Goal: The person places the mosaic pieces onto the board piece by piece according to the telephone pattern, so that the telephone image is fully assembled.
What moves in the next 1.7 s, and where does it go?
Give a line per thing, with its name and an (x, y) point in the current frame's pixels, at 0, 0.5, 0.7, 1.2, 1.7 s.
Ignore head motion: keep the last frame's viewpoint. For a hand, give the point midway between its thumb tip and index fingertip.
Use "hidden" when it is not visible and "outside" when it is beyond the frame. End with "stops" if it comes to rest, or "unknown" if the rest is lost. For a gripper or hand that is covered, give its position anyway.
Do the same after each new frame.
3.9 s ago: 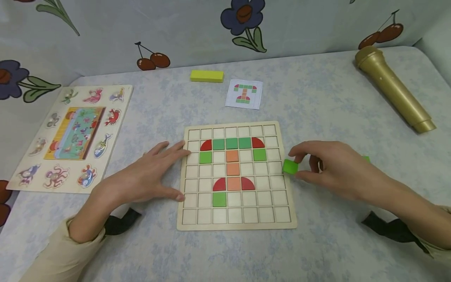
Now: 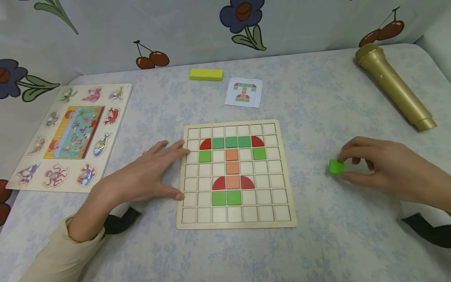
green square mosaic tile: (337, 167) (291, 179) (279, 184) (259, 195) (249, 197)
right hand: (345, 174) (298, 187) (284, 191) (264, 199) (257, 200)

